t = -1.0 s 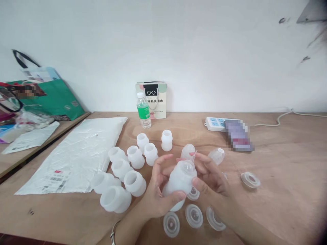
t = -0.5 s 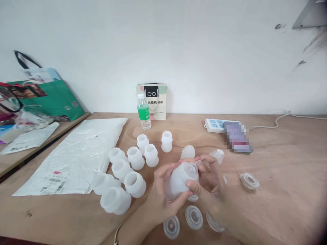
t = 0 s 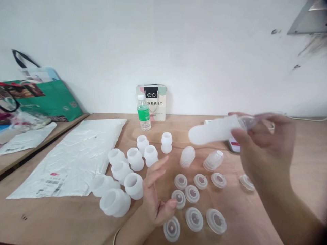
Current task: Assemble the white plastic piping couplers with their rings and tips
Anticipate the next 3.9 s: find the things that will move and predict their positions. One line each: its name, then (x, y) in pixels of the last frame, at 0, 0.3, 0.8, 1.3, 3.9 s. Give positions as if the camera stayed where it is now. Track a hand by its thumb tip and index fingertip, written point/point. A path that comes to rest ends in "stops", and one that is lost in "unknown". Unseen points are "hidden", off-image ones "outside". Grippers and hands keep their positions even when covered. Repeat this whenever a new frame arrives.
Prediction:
white plastic bottle with clear tip: (219, 130) (204, 138) (206, 136) stops
white plastic bottle: (151, 156) (151, 156) (151, 156) hidden (176, 163)
left hand: (176, 201)/(166, 172) (174, 180)/(180, 173) (174, 175)/(175, 160) (166, 162)/(159, 146) (175, 176)/(183, 148)
right hand: (225, 132)/(249, 121) (202, 131)/(210, 124) (209, 132)/(213, 126) (185, 181)/(180, 184) unknown

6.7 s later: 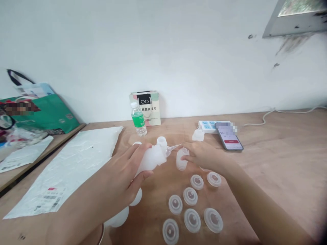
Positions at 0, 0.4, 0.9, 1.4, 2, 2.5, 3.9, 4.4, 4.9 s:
white plastic bottle: (151, 159) (154, 161) (144, 195) (142, 187) (140, 178) hidden (206, 144) stops
clear ring with tip: (169, 150) (171, 152) (162, 185) (161, 175) (160, 164) hidden hidden hidden hidden
clear ring with tip: (175, 204) (175, 204) (175, 204) (175, 204) (175, 204) (175, 204) (175, 204) (172, 206) (164, 185)
clear domed cap: (183, 157) (183, 142) (177, 176) (185, 175) (184, 156) stops
left hand: (149, 170)/(152, 146) (153, 170)/(156, 145) (145, 204)/(154, 173) unknown
right hand: (185, 151)/(182, 152) (189, 144)/(182, 133) (175, 200)/(163, 173) (177, 206)/(165, 173) (185, 159)/(179, 151) (172, 181)/(168, 145) (210, 145)/(209, 142) (178, 204)/(174, 202) (168, 186)/(166, 189)

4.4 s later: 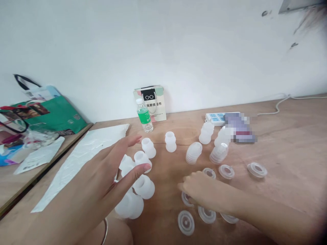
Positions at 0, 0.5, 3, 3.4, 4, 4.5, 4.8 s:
white plastic bottle: (171, 142) (171, 142) hidden (155, 123) (188, 149) (194, 157) (193, 150)
clear ring with tip: (187, 198) (178, 178) (140, 147) (137, 144) (170, 136) (178, 142) (173, 141)
left hand: (148, 163)/(144, 139) (163, 170)/(157, 142) (148, 158)/(146, 136) (145, 153)/(142, 129) (175, 149)/(170, 125) (183, 157)/(178, 134) (184, 152)/(168, 144)
right hand: (193, 197)/(188, 195) (182, 180)/(180, 182) unknown

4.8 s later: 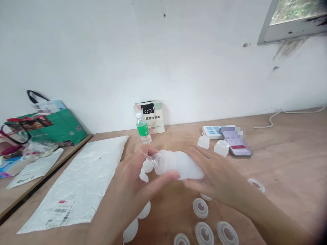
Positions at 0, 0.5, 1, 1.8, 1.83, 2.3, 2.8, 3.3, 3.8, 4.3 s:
white plastic bottle: (186, 166) (192, 192) (191, 186) (183, 182) (183, 182) (185, 173) (182, 174) (183, 176) (181, 179) (182, 181)
clear ring with tip: (161, 162) (168, 188) (166, 184) (161, 179) (162, 179) (165, 172) (161, 172) (162, 171) (162, 177) hidden
left hand: (174, 171)/(161, 161) (167, 201)/(180, 171) (171, 196)/(181, 176) (164, 186)/(169, 173) (163, 188)/(171, 171) (169, 180)/(169, 160) (168, 177)/(165, 176) (168, 180)/(168, 164) (166, 185)/(170, 170) (168, 195)/(176, 174)
right hand: (186, 177)/(184, 166) (191, 217)/(182, 188) (195, 194)/(182, 181) (189, 186)/(181, 177) (190, 187)/(183, 179) (187, 175)/(182, 167) (187, 172)/(177, 163) (186, 182)/(177, 169) (181, 187)/(177, 173) (178, 191)/(174, 172)

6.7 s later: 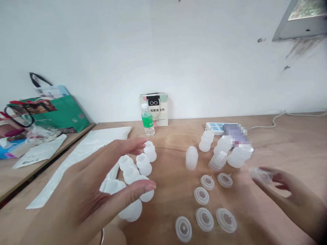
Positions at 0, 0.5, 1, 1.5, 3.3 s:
white plastic bottle: (147, 194) (147, 194) (148, 190) (178, 151) (165, 172)
clear ring with tip: hidden (143, 181) (147, 181) (208, 129) (202, 156)
left hand: (145, 175)/(142, 146) (124, 179)/(120, 145) (139, 174)/(136, 142) (173, 180)/(172, 140) (160, 175)/(172, 148)

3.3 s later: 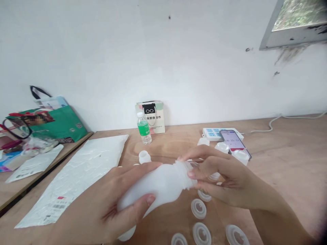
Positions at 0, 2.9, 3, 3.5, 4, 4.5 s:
white plastic bottle: (156, 187) (163, 165) (164, 160) (187, 143) (188, 150) (188, 151)
clear ring with tip: (187, 174) (193, 155) (193, 149) (194, 140) (189, 143) (189, 145)
right hand: (194, 182)/(188, 182) (182, 156)/(178, 159) (184, 156)/(181, 150) (190, 144)/(191, 137) (186, 149)/(189, 144) (180, 153)/(180, 148)

